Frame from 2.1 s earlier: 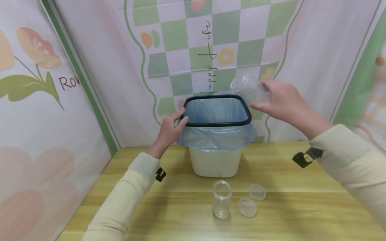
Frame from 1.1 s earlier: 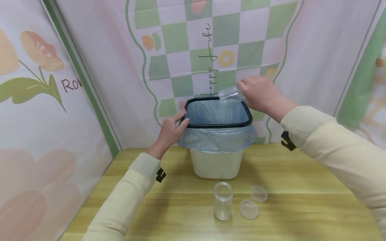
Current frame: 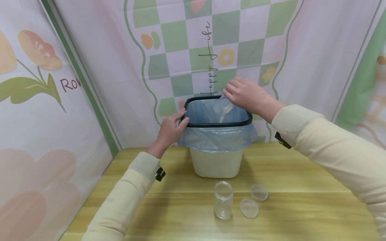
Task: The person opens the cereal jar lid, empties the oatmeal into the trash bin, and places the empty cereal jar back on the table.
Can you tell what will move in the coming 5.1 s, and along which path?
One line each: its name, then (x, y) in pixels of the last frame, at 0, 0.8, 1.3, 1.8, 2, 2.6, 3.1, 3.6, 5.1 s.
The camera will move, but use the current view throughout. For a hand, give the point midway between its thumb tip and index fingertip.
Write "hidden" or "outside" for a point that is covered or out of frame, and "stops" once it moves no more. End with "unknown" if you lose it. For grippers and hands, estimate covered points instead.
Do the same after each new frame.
clear plastic cereal jar: (226, 102) (227, 98) (225, 96) (223, 91) (222, 92) (220, 96) (223, 93) (223, 96) (229, 93)
right hand: (239, 91) (229, 97) (227, 98) (225, 93) (225, 95) (226, 98) (228, 96) (228, 97) (232, 97)

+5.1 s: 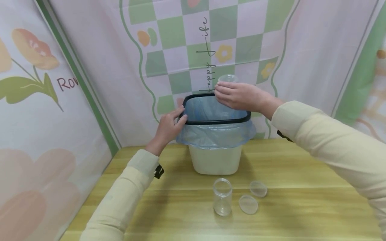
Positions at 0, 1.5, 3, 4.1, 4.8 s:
clear plastic cereal jar: (227, 90) (234, 90) (252, 93) (266, 117) (268, 129)
right hand: (230, 94) (253, 85) (262, 100) (271, 121) (272, 134)

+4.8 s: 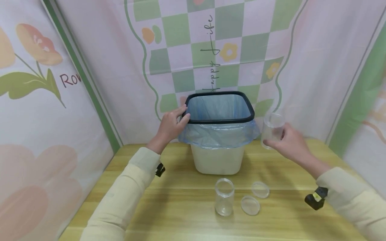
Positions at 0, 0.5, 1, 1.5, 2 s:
clear plastic cereal jar: (273, 130) (271, 143) (269, 153) (266, 161) (266, 165)
right hand: (277, 135) (275, 146) (272, 155) (270, 163) (270, 166)

